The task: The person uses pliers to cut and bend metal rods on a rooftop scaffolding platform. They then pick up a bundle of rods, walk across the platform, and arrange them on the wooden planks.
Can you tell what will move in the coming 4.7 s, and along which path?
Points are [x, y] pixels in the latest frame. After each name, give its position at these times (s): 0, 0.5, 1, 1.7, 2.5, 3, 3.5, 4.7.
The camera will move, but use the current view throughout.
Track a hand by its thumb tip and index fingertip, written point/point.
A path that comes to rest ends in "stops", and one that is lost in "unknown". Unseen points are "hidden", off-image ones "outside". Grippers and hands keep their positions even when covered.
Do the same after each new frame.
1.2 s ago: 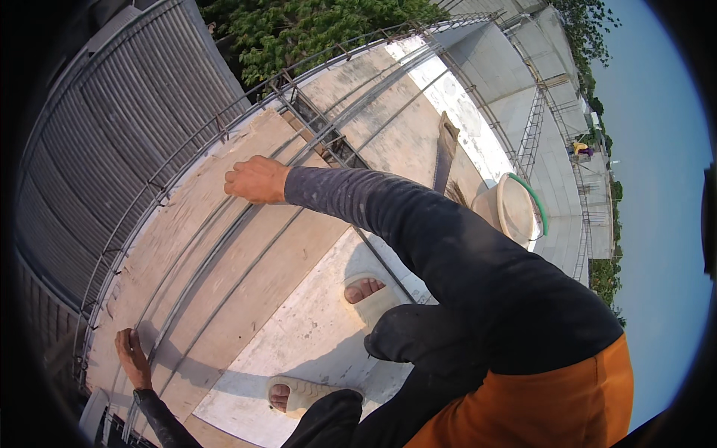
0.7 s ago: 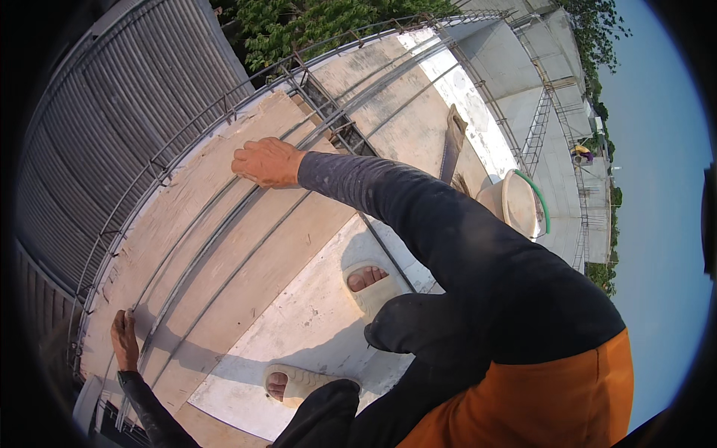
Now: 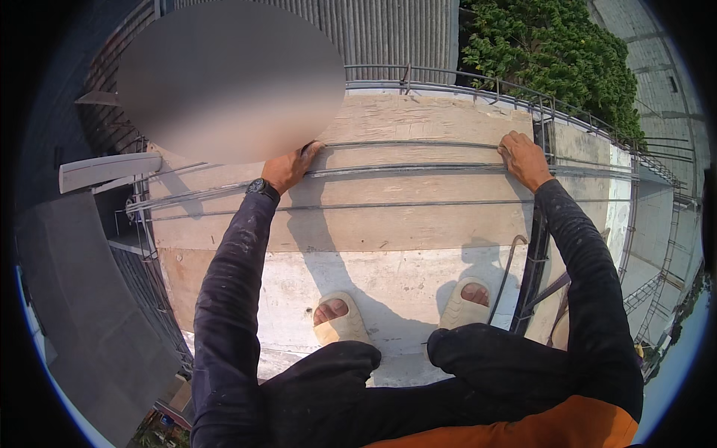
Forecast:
long steel rebar rod: [443, 143] [415, 136] [445, 137] [405, 134] [385, 137] [402, 134] [460, 141] [460, 141]
long steel rebar rod: [443, 203] [443, 203] [443, 203] [443, 203] [443, 203] [443, 203] [425, 196] [423, 193]
left hand: [318, 149]/[313, 145] [321, 146]/[320, 143] [352, 146]/[358, 139] [302, 144]/[301, 140] [271, 152]/[274, 146] [267, 151]/[266, 145] [317, 214]/[316, 202] [323, 205]/[318, 202]
right hand: [501, 152]/[504, 143] [513, 145]/[518, 143] [536, 150]/[538, 147] [504, 144]/[509, 141] [481, 142]/[485, 139] [464, 132]/[471, 130] [464, 193]/[470, 184] [479, 203]/[479, 195]

